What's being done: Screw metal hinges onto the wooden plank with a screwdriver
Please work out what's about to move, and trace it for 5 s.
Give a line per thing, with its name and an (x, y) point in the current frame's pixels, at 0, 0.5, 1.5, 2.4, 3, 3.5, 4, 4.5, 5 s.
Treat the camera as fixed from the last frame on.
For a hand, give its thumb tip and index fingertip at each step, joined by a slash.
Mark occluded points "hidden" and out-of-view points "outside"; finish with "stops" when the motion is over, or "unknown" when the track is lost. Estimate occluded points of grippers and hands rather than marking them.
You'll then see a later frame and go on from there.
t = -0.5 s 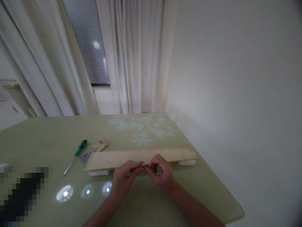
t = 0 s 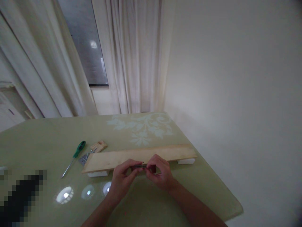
left hand: (141, 168)/(141, 164) (140, 163)/(142, 163) (138, 164)/(140, 161) (136, 165)/(138, 163) (136, 166)/(137, 164) (136, 166)/(136, 164) (137, 166)/(137, 164) (137, 166)/(137, 162) (77, 155)/(68, 159)
right hand: (147, 169)/(148, 170) (145, 171)/(147, 170) (146, 160)/(147, 163) (143, 166)/(144, 164) (144, 166)/(144, 163) (144, 166)/(144, 163) (144, 167)/(144, 163) (143, 166)/(144, 163) (147, 162)/(145, 162)

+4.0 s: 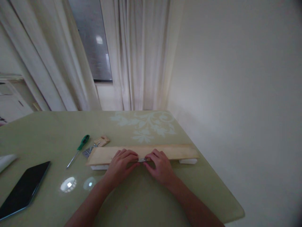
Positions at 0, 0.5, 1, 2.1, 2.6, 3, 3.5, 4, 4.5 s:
green-handled screwdriver: (79, 149) (79, 149) (79, 149) (113, 127) (133, 127) (172, 128) (145, 134) (142, 136) (151, 128)
small metal screw: hidden hidden hidden hidden hidden hidden hidden (92, 138) (132, 148)
left hand: (138, 163)/(138, 160) (138, 163)/(138, 159) (81, 148)/(73, 151) (95, 144)/(102, 149) (90, 149)/(90, 148) unknown
right hand: (145, 164)/(146, 160) (145, 163)/(146, 160) (148, 159)/(147, 159) (128, 129)/(133, 126) unknown

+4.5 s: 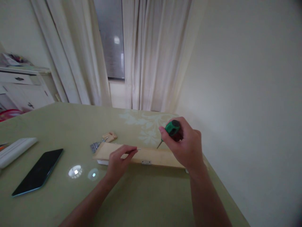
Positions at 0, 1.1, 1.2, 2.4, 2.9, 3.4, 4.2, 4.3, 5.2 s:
green-handled screwdriver: (166, 135) (157, 142) (156, 142) (151, 142) (150, 141) (152, 141) (151, 142) (150, 145) (150, 145)
small metal screw: (138, 149) (143, 152) (143, 155) (143, 161) stops
left hand: (136, 150)/(137, 149) (139, 155)/(142, 154) (139, 156)/(143, 155) (142, 161)/(142, 162) (143, 160)/(142, 161) (143, 160)/(142, 161) (143, 164)/(143, 161) stops
right hand: (160, 129)/(169, 130) (156, 134)/(165, 133) (156, 134)/(165, 132) (144, 139)/(149, 132) (144, 138)/(148, 131) (147, 144)/(147, 132) (145, 140)/(140, 129) (146, 139)/(138, 127) (141, 140)/(141, 129)

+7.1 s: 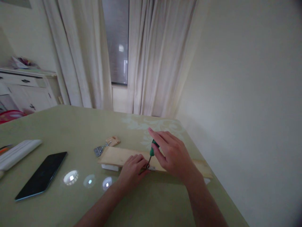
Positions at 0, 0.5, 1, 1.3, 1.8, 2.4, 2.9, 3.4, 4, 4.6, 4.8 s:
right hand: (151, 145)/(148, 131) (150, 144)/(149, 137) (148, 148)/(145, 133) (146, 141)/(150, 139) (149, 143)/(150, 136) (150, 145)/(145, 130) (150, 147)/(145, 130) (150, 145)/(151, 141) (150, 148)/(149, 135) (151, 144)/(151, 140) (153, 146)/(150, 139)

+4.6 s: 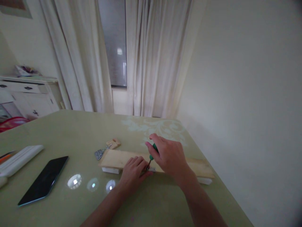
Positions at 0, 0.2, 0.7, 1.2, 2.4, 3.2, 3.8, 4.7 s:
small metal screw: (148, 168) (148, 168) (148, 168) (146, 169) (144, 171) stops
right hand: (149, 145)/(150, 142) (151, 147)/(148, 141) (153, 150)/(152, 147) (150, 155)/(151, 144) (153, 158)/(149, 157) (152, 151)/(152, 156) (155, 156)/(157, 154) (154, 158)/(158, 160)

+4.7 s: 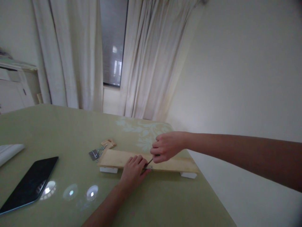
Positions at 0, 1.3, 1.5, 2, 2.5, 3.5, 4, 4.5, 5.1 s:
right hand: (156, 155)/(158, 157) (150, 151)/(158, 151) (152, 155)/(151, 151) (156, 156)/(156, 152) (150, 156)/(159, 152) (152, 156)/(160, 152) (154, 159)/(161, 155) (151, 158)/(159, 151) (155, 158)/(154, 152)

